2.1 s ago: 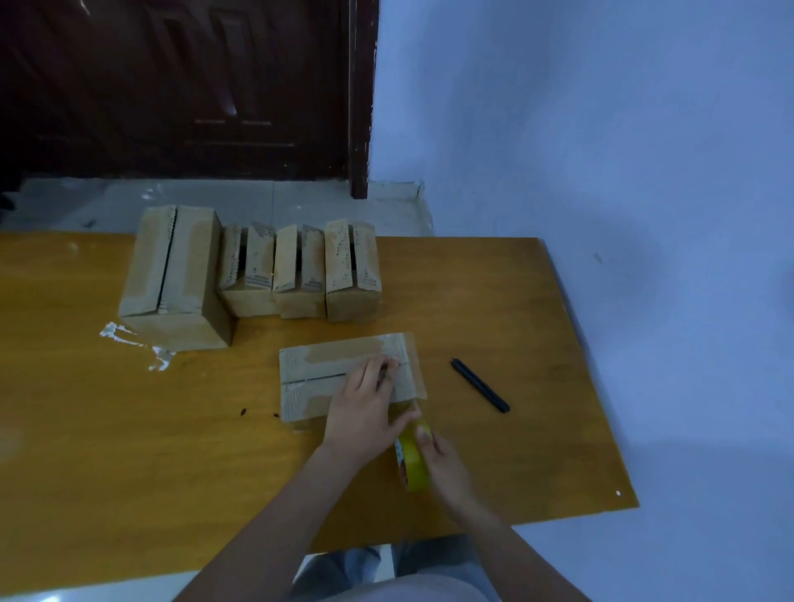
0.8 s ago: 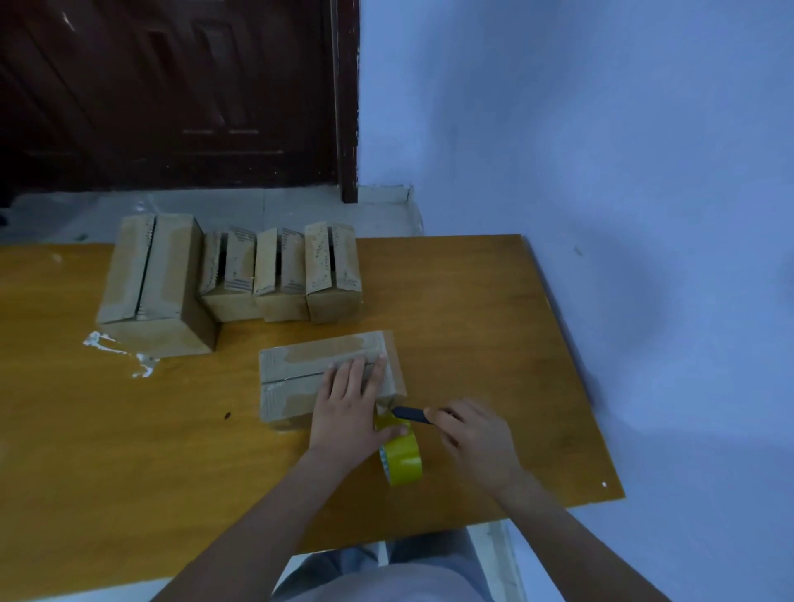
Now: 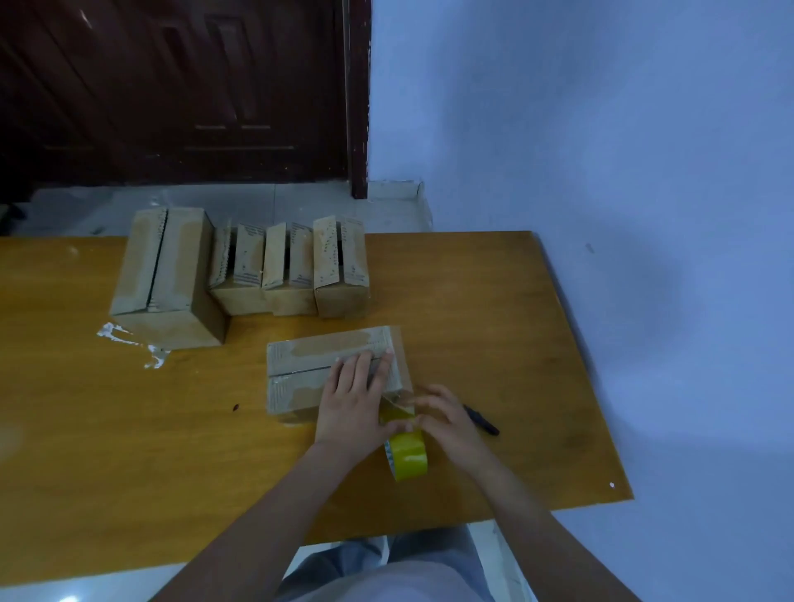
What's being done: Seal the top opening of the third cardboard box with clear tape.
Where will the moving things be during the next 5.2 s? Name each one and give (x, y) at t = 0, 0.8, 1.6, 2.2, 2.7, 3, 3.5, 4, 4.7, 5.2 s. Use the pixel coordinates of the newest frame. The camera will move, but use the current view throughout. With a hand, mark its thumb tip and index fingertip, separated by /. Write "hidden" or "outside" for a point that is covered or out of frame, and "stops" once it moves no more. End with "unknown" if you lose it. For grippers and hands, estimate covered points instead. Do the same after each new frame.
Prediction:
small rectangular cardboard box: (333, 374) (333, 370) (324, 371) (324, 372) (321, 367) (323, 371) (324, 376) (323, 374) (347, 355) (357, 380)
yellow roll of clear tape: (404, 446) (411, 451) (429, 436) (427, 436) (423, 437) (421, 439) (421, 442) (436, 450) (451, 449) (440, 472)
left hand: (412, 430)/(381, 352) (388, 404)/(382, 352) (397, 335)/(386, 324) (413, 340)/(394, 345) (388, 373)/(390, 376) (379, 420)/(379, 404) (390, 395)/(388, 391) (311, 339)/(311, 318) (289, 352)/(276, 357) (302, 427)/(287, 378)
right hand: (407, 417)/(400, 407) (413, 430)/(410, 430) (431, 420)/(433, 420) (428, 419)/(428, 416) (424, 418)/(422, 418) (422, 420)/(418, 421) (423, 424)/(420, 425) (431, 424)/(429, 426) (424, 429)/(423, 427) (418, 447)/(418, 452)

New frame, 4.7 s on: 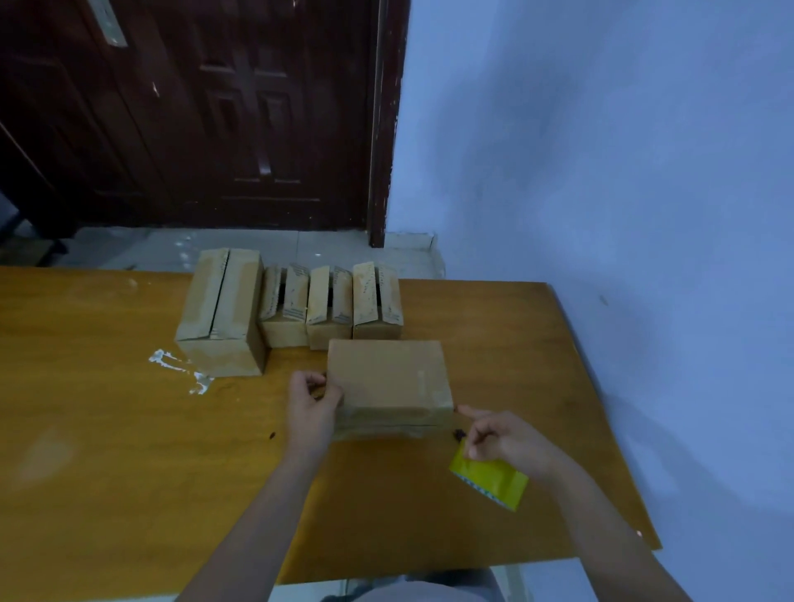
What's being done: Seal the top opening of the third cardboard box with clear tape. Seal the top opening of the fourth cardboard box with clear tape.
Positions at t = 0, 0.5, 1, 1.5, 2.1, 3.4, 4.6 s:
small rectangular cardboard box: (388, 386) (391, 412) stops
yellow roll of clear tape: (489, 477) (475, 505) (489, 422) (482, 379) (463, 339) (494, 412) (482, 403)
left hand: (337, 380)/(326, 384) (339, 455)/(329, 407) (445, 387)/(443, 389) (466, 336)/(446, 352) (391, 330)/(406, 332) (322, 386)/(318, 386) (321, 386)/(308, 393)
right hand: (463, 457)/(463, 455) (452, 479)/(454, 483) (470, 399)/(470, 400) (457, 330)/(454, 330) (474, 333)/(468, 338) (471, 384)/(490, 400) (457, 384)/(474, 396)

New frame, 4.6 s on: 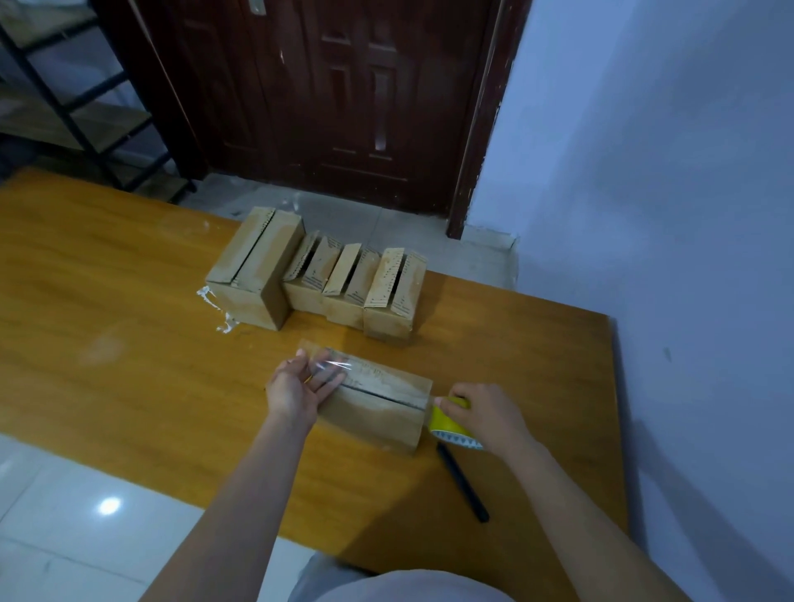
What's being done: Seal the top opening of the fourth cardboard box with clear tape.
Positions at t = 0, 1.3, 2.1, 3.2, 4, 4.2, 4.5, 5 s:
small rectangular cardboard box: (372, 400) (366, 397) (342, 382) stops
yellow roll of clear tape: (457, 423) (443, 421) (402, 460) (421, 485) (420, 486) (420, 487) stops
black utility knife: (463, 483) (463, 483) hidden (459, 476) (470, 431) (465, 440) (466, 449) (466, 449)
left hand: (305, 356)/(298, 359) (308, 374)/(311, 382) (379, 402)/(371, 392) (426, 465)/(378, 406) (427, 467)/(374, 408) (426, 466)/(374, 408) (415, 463)/(382, 400) (396, 430)/(386, 406)
right hand: (435, 394)/(453, 413) (425, 395)/(439, 412) (406, 455)/(396, 451) (455, 473)/(457, 464) (476, 434)/(463, 426) (456, 437)/(457, 423) (404, 459)/(398, 449) (418, 472)/(410, 463)

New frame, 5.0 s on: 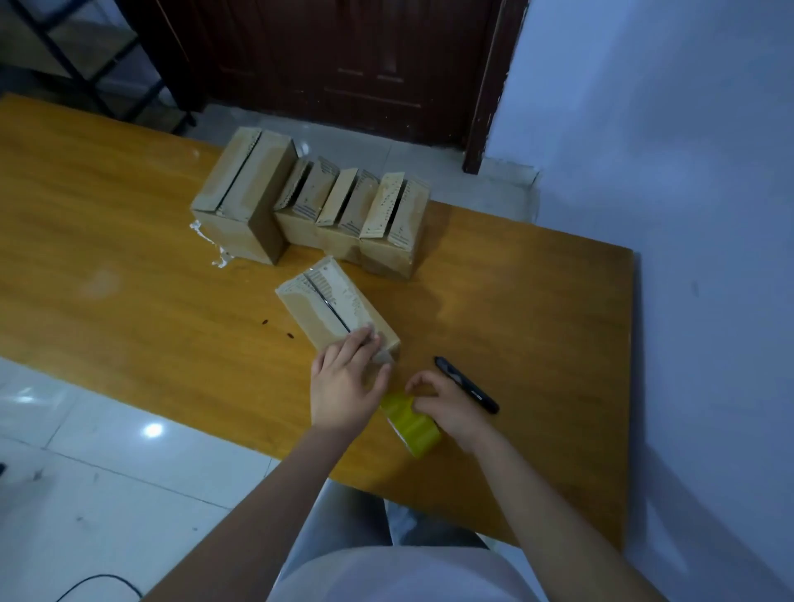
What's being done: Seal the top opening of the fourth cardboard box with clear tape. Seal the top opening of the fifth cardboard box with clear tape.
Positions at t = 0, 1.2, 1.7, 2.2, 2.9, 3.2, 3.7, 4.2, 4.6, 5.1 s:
small rectangular cardboard box: (336, 318) (339, 359) (328, 371) (328, 371) (328, 371) (328, 371) (345, 377) (318, 322) (333, 323) (334, 321)
yellow roll of clear tape: (412, 423) (469, 395) (435, 359) (433, 395) (428, 426) (426, 428) (421, 422) (380, 410) (374, 422) (375, 421)
left hand: (387, 362)/(379, 339) (413, 349)/(397, 327) (424, 301)/(409, 320) (401, 256)/(395, 271) (392, 294)/(385, 315) (396, 300)/(389, 317) (401, 323)/(394, 335) (395, 322)/(396, 318) (386, 390)/(391, 343) (383, 402)/(391, 339)
right hand: (411, 404)/(403, 395) (462, 365)/(464, 363) (434, 305)/(450, 269) (431, 344)/(453, 389) (427, 385)/(435, 417) (422, 389)/(430, 411) (421, 387)/(427, 401) (387, 396)/(377, 396) (391, 391)/(375, 414) (445, 374)/(460, 383)

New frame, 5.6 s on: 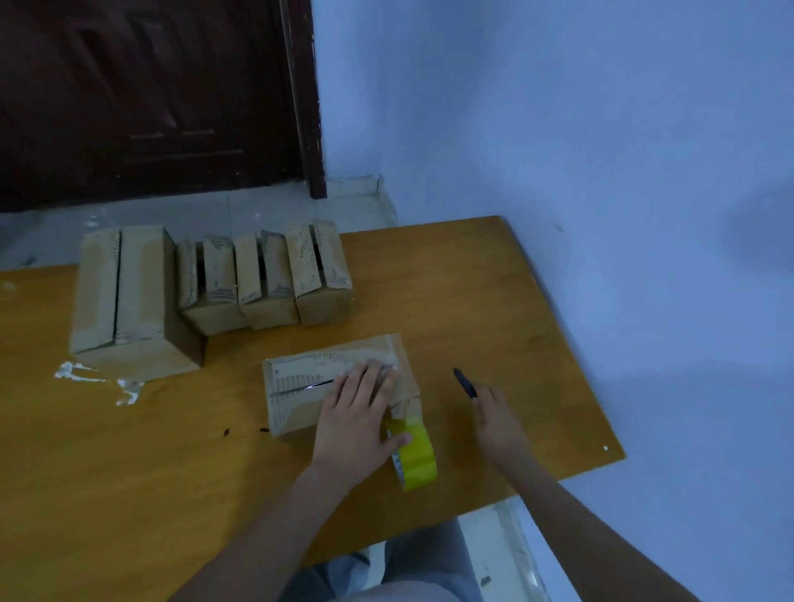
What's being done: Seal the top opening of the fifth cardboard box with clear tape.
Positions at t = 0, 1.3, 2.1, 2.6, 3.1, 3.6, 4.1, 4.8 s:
yellow roll of clear tape: (412, 454) (412, 453) (437, 441) stops
black utility knife: (474, 395) (448, 424) stops
left hand: (412, 435)/(386, 372) (413, 432)/(386, 373) (394, 404)/(388, 371) (410, 365)/(396, 335) (409, 351)/(400, 346) (410, 346)/(413, 343) (387, 431)/(385, 425) (364, 450)/(413, 411)
right hand: (475, 398)/(470, 388) (415, 431)/(405, 422) (437, 415)/(431, 408) stops

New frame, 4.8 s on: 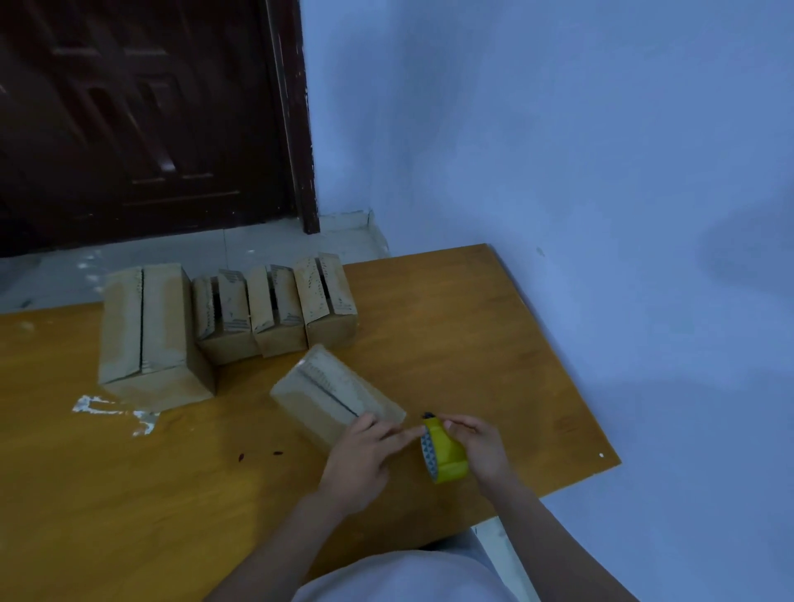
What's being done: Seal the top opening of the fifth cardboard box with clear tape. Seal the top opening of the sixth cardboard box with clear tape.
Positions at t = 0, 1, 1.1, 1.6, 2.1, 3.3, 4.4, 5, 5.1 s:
small rectangular cardboard box: (337, 401) (350, 410) (350, 410) (350, 410) (350, 410) (354, 404) stops
yellow roll of clear tape: (444, 449) (452, 430) (453, 426) (442, 370) (434, 451) (429, 451) (418, 472) (427, 464) (425, 464)
black utility knife: (449, 436) (449, 436) (449, 436) (449, 436) (449, 436) (449, 436) (449, 436) (463, 431) (478, 421)
left hand: (377, 464)/(421, 423) (448, 399)/(437, 390) (448, 384)/(433, 391) (407, 342)/(415, 357) (400, 337)/(390, 355) (384, 358)/(381, 366) (426, 440)/(384, 388) (429, 436)/(391, 362) (430, 435)/(392, 362)
right hand: (443, 425)/(438, 420) (443, 395)/(436, 393) (446, 382)/(439, 374) (449, 364)/(431, 374) (423, 409)/(446, 445) (419, 428)/(413, 447) (422, 441)/(420, 462) (466, 438)/(473, 436) (477, 430)/(483, 425)

